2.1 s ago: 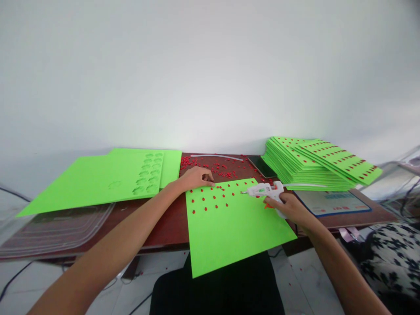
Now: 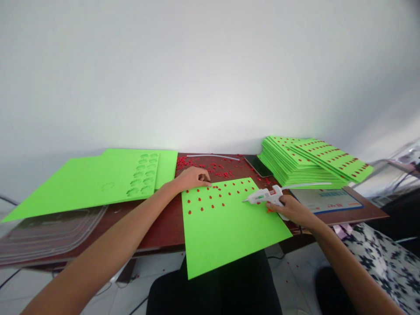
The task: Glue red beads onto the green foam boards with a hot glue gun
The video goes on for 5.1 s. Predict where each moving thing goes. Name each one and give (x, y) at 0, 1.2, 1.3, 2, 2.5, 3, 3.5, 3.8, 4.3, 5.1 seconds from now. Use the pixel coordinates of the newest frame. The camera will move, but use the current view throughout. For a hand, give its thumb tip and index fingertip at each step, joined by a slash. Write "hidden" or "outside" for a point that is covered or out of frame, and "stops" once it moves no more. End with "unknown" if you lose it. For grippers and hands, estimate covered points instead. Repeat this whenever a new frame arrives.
white hot glue gun: (268, 197) (267, 196) (267, 196) (270, 193) (277, 195) (277, 195) (277, 195) (276, 194) (287, 194) (286, 194)
right hand: (266, 204)/(278, 210) (266, 203)/(277, 210) (266, 203)/(277, 210) (267, 202)/(278, 209) (272, 203)/(284, 210) (273, 202)/(285, 209) (274, 203)/(286, 209) (272, 202)/(282, 207) (282, 202)/(287, 207) (281, 201)/(293, 209)

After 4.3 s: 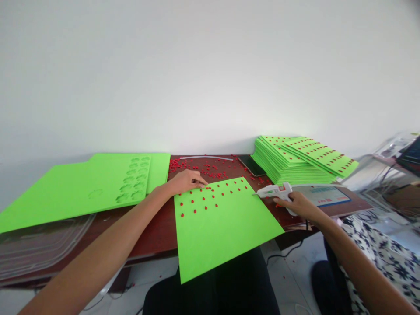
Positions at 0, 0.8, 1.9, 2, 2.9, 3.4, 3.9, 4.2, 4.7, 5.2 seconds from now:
green foam board with red beads: (220, 220) (220, 220) (215, 222) (216, 222) (212, 222) stops
small bunch of red beads: hidden hidden hidden hidden (219, 178) (217, 186) stops
left hand: (205, 187)/(207, 185) (205, 187)/(208, 185) (201, 187)/(204, 185) (201, 186)/(204, 185) (197, 185)/(202, 185) stops

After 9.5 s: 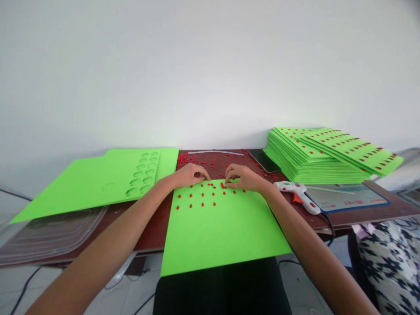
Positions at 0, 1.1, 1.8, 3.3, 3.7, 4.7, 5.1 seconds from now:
red bead: hidden (229, 185) (228, 187) (257, 201) stops
left hand: (201, 178)/(210, 180) (201, 178)/(210, 180) (201, 178)/(210, 181) (206, 183)/(209, 181) stops
right hand: (228, 185)/(226, 184) (230, 186)/(229, 185) (231, 188)/(227, 188) (262, 202)/(258, 202) (262, 202)/(261, 206) (262, 202)/(265, 208) (263, 200)/(259, 198)

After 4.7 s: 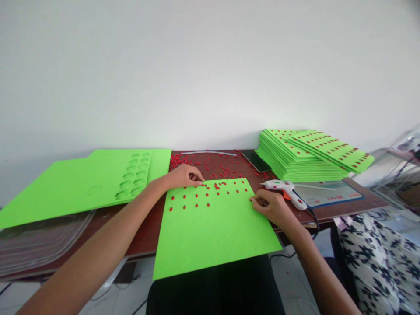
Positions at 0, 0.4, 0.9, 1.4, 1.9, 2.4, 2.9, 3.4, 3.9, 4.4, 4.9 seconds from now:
red bead: hidden hidden (216, 187) (221, 187) (221, 187) (222, 188) (229, 186) (239, 200) stops
right hand: (254, 200)/(258, 206) (256, 198)/(252, 196) (218, 189)/(217, 188) (226, 186)/(221, 190) (223, 188)/(221, 187) (226, 189)/(223, 187) (232, 187)/(230, 186) (243, 202)/(241, 201) (248, 202)/(241, 202) stops

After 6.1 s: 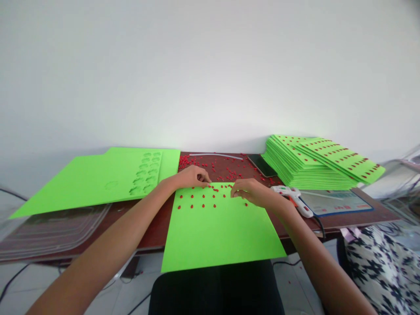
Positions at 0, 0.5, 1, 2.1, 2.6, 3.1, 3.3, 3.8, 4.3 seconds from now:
red bead: (232, 195) (227, 198) (229, 200) (236, 205) stops
right hand: (236, 192)/(231, 197) (231, 195)/(227, 201) (232, 201)/(229, 200) (243, 206)/(237, 206) (242, 206)/(235, 205) (244, 207)/(236, 206) (244, 208)/(236, 206) (244, 205)/(237, 197) (216, 190)/(213, 190)

